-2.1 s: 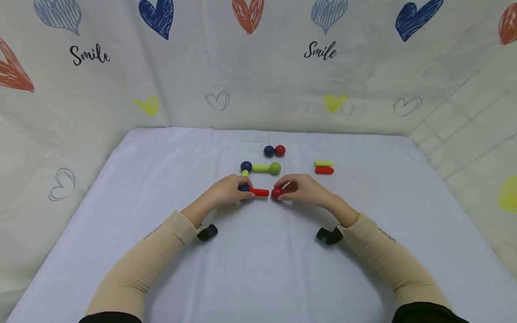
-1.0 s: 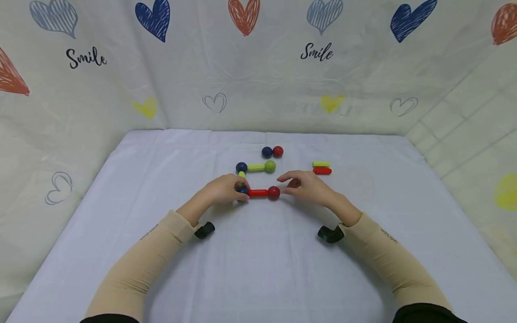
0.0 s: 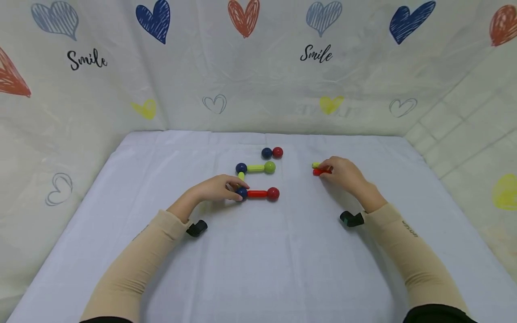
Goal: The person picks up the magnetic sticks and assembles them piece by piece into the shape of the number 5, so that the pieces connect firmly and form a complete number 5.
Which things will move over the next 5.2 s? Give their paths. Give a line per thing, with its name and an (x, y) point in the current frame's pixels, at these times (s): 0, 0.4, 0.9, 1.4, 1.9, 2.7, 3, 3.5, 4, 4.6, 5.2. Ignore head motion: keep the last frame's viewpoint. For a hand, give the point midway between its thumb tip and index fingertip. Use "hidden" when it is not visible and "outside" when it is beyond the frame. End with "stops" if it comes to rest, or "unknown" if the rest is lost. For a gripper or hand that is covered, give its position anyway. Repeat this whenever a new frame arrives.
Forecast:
red magnetic stick: (322, 171) (319, 173) (297, 185) (276, 204) (257, 211) (248, 209) (246, 208) (241, 207) stops
right hand: (328, 173) (325, 175) (304, 186) (282, 202) (264, 208) (256, 204) (255, 203) (250, 205) (268, 190) (288, 157) (286, 150)

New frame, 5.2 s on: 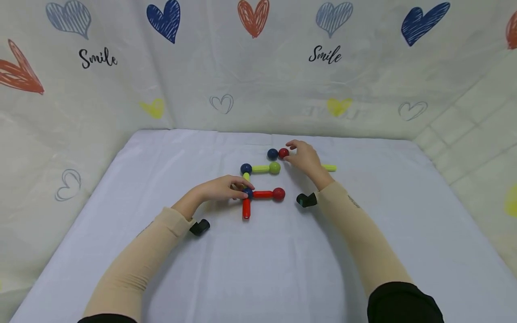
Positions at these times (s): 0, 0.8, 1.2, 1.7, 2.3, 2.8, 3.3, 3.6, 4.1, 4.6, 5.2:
red magnetic ball: (284, 153) (287, 154) (287, 161) (276, 190) (257, 226) (248, 229) stops
right hand: (293, 151) (294, 154) (293, 163) (284, 192) (265, 229) (255, 233) (252, 231) (252, 230) (251, 228) (257, 227) (300, 182)

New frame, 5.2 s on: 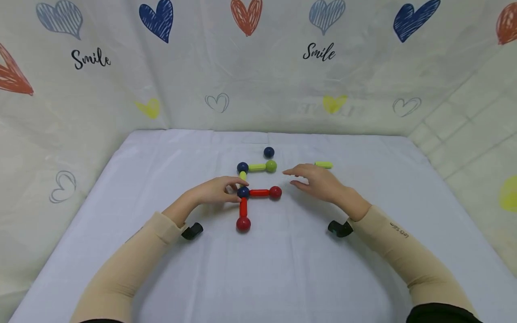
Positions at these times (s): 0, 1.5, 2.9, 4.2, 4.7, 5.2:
red magnetic ball: (243, 224) (243, 224) (243, 224) (243, 224) (247, 225) (256, 229)
right hand: (296, 180) (329, 165) (324, 166) (255, 212) (253, 214) (261, 218)

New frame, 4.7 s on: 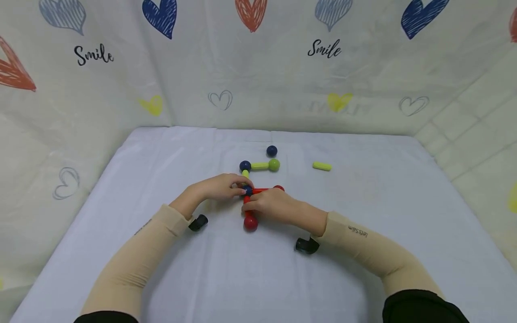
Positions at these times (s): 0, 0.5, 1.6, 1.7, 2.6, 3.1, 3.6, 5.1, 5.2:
red magnetic stick: (248, 206) (255, 211) (278, 204) stops
red magnetic ball: (250, 223) (259, 228) (279, 220) stops
lime green magnetic stick: (322, 166) (322, 166) (322, 166) (322, 166) (322, 166) (322, 166) (323, 166) (283, 182) (278, 187)
right hand: (256, 213) (264, 216) (286, 209) (286, 209) (299, 187) (328, 165) (331, 167) (292, 186) (287, 191)

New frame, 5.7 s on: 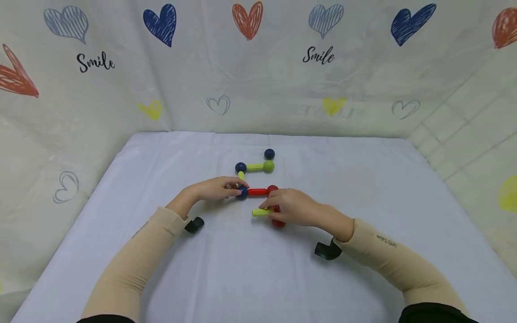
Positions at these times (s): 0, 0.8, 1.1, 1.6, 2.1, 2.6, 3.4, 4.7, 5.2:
lime green magnetic stick: (262, 213) (260, 223) stops
dark blue magnetic ball: (269, 154) (269, 154) (269, 154) (269, 154) (269, 154) (271, 153) (267, 150) (233, 210) (237, 218)
left hand: (250, 190) (251, 190) (251, 191) (253, 166) (271, 147) (280, 153) (276, 151) (241, 212) (246, 219)
right hand: (271, 215) (269, 226) (278, 220) (282, 226) (282, 227) (283, 227) (283, 226) (282, 222) (280, 222)

